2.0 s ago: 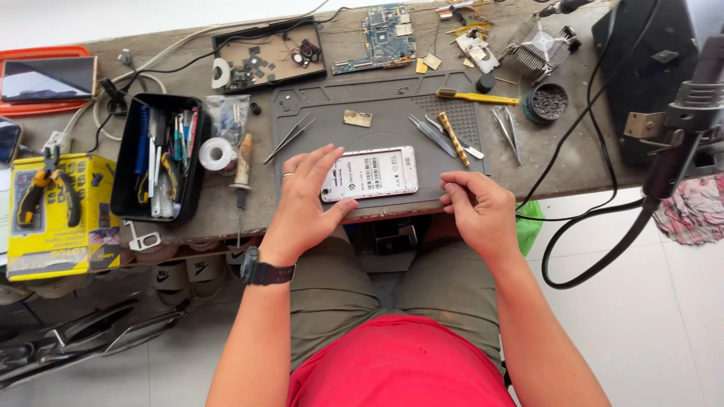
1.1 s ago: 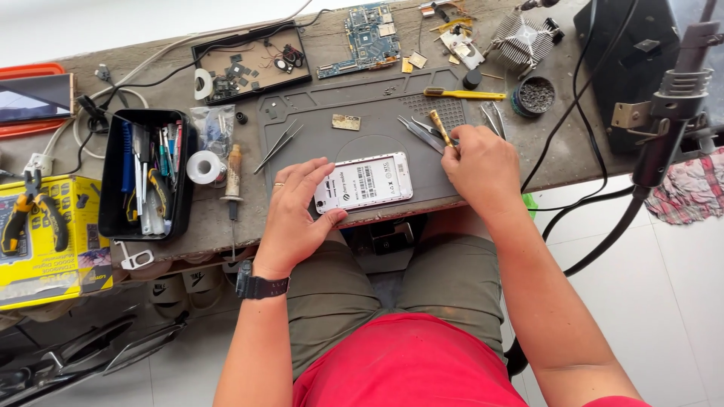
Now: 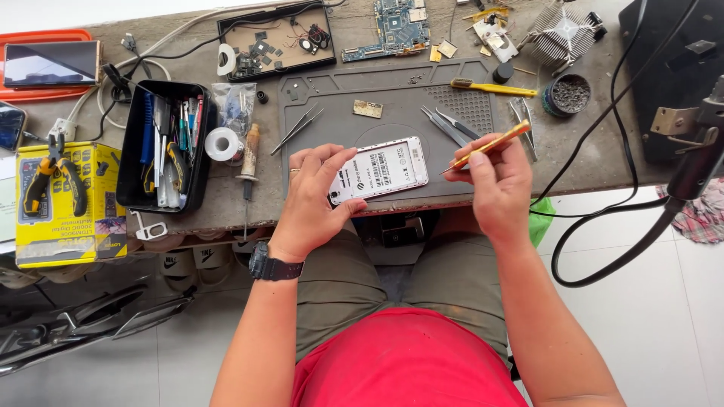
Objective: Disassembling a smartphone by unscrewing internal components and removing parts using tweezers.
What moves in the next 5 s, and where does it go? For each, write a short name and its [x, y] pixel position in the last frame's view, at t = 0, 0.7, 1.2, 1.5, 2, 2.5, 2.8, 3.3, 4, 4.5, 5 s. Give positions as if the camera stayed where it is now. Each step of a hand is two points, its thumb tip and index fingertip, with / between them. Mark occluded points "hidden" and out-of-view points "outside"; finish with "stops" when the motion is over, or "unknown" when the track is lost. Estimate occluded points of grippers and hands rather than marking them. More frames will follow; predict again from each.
white smartphone with back cover removed: [377, 171] [370, 168] [361, 167] [353, 163] stops
gold precision screwdriver: [489, 148] [454, 160] [436, 153] [428, 150] [427, 153] [418, 148] [416, 151] [418, 154] [423, 149] [430, 148] [431, 149]
curved metal tweezers: [296, 129] [296, 129] [296, 129] [296, 129] [296, 129] [296, 129] [296, 129] [304, 127] [374, 183] stops
left hand: [365, 202]/[353, 150] [362, 203]/[343, 145] [354, 200]/[334, 142] [346, 194]/[327, 141] [346, 194]/[327, 142] [346, 194]/[328, 144] [345, 193]/[330, 145] [316, 129]/[308, 123] [383, 178]/[384, 168] [381, 180]/[382, 178] [382, 180]/[382, 178]
right hand: [479, 153]/[475, 145] [437, 172]/[456, 143] [425, 167]/[441, 130] [416, 165]/[457, 116] [411, 160]/[429, 131] [418, 149]/[417, 123] [415, 154]/[414, 126] [412, 156]/[420, 127] [414, 155]/[430, 121] [419, 152]/[442, 114] [422, 153]/[445, 114]

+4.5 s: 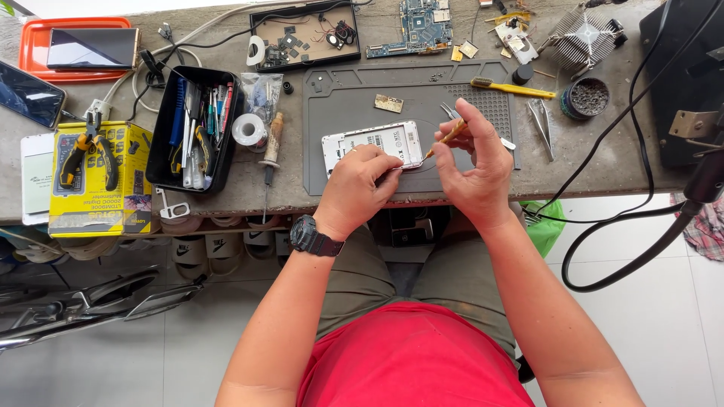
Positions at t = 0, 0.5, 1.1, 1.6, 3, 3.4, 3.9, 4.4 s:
gold precision screwdriver: [449, 137] [450, 139] [449, 141] [448, 142] [486, 138] [483, 143] [476, 143] [485, 138]
curved metal tweezers: [390, 171] [392, 172] [401, 172] [402, 170] [381, 172] [354, 86] [350, 101] [372, 139]
left hand: [398, 169]/[399, 167] [398, 170]/[399, 168] [397, 173]/[397, 173] [399, 173]/[398, 172] [395, 161]/[398, 161] [357, 86]/[358, 88] [355, 103]/[354, 98] [374, 146]/[376, 120]
right hand: [438, 141]/[463, 102] [441, 143]/[466, 103] [440, 144]/[461, 107] [437, 147]/[456, 111] [484, 138]/[526, 112] [479, 145]/[519, 118] [463, 148]/[509, 117] [464, 147]/[527, 116]

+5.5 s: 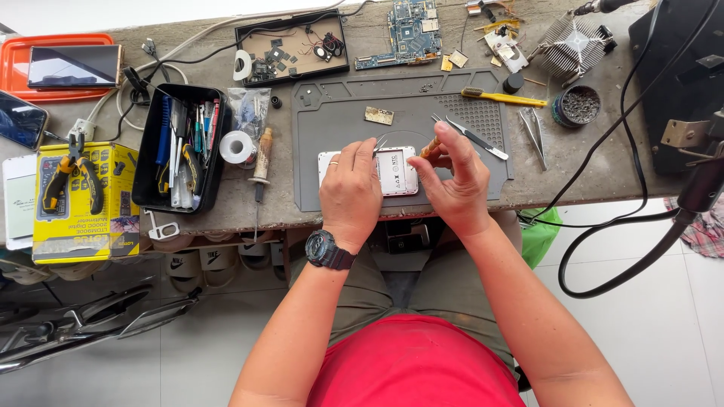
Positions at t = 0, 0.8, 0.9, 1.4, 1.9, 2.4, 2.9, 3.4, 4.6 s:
gold precision screwdriver: [430, 148] [428, 149] [428, 149] [436, 150] [435, 146] [433, 145] [441, 140] [435, 126] [432, 127]
curved metal tweezers: [372, 151] [372, 151] [372, 152] [377, 175] stops
left hand: [370, 160]/[371, 142] [370, 161]/[371, 141] [372, 161]/[372, 141] [392, 174]/[386, 160] [391, 177]/[388, 170] [386, 174]/[386, 173] [386, 174]/[384, 171] stops
right hand: [414, 158]/[442, 122] [416, 158]/[431, 127] [422, 153]/[432, 124] [420, 151]/[436, 124] [421, 148]/[440, 118] [421, 152]/[442, 119] [437, 144]/[460, 108] [430, 131]/[450, 93] [418, 131]/[424, 100]

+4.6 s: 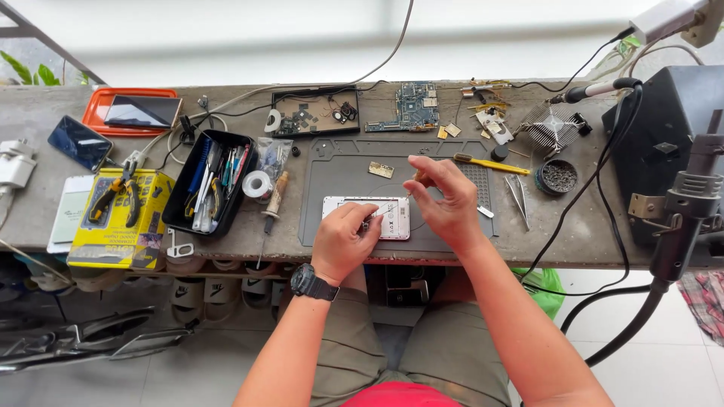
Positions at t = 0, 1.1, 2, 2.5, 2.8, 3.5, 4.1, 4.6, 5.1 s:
gold precision screwdriver: [420, 179] [413, 183] [414, 179] [421, 184] [420, 183] [446, 172] [446, 198] [427, 205] [440, 192]
curved metal tweezers: [371, 218] [363, 208] [357, 214] [355, 216] [358, 216] [353, 216] [351, 219] [296, 175] [306, 178]
left hand: [381, 215]/[378, 209] [380, 214]/[378, 207] [380, 216]/[377, 208] [380, 217]/[377, 208] [380, 218]/[378, 209] [380, 218]/[378, 209] [381, 221]/[379, 209] [318, 167]/[315, 162] [356, 251]/[357, 197]
right hand: [408, 181]/[413, 156] [403, 191]/[419, 162] [404, 188]/[410, 166] [400, 189]/[407, 180] [401, 188]/[409, 176] [429, 181]/[440, 163] [447, 204]/[447, 193] [433, 212]/[435, 208] [453, 205]/[442, 204]

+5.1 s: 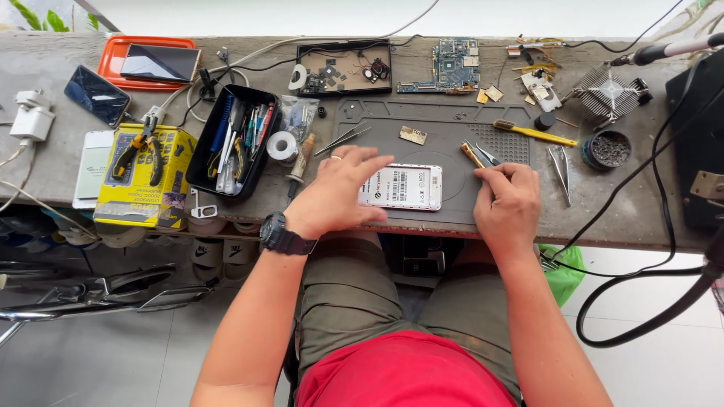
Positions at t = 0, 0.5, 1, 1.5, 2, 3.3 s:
white smartphone with back cover removed: [398, 187] [398, 186] [399, 157] [401, 154] [403, 155] [380, 179]
left hand: [383, 220]/[387, 164] [376, 199]/[386, 191] [406, 176]/[407, 127] [399, 184]/[404, 123] [394, 182]/[408, 127] [377, 192]/[385, 169]
right hand: [490, 176]/[477, 175] [485, 181]/[477, 176] [485, 179]/[479, 176] [488, 168]/[476, 148] [481, 156]/[450, 146] [437, 179]/[445, 179]

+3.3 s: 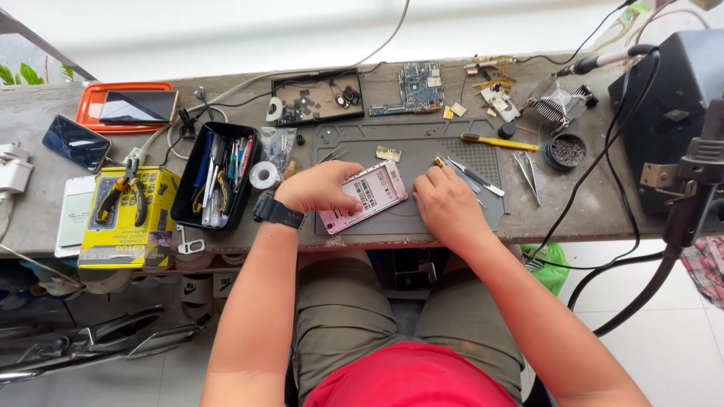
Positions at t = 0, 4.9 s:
gold precision screwdriver: [447, 172] [422, 171]
right hand: [415, 191]/[423, 191] [399, 180]/[406, 169]

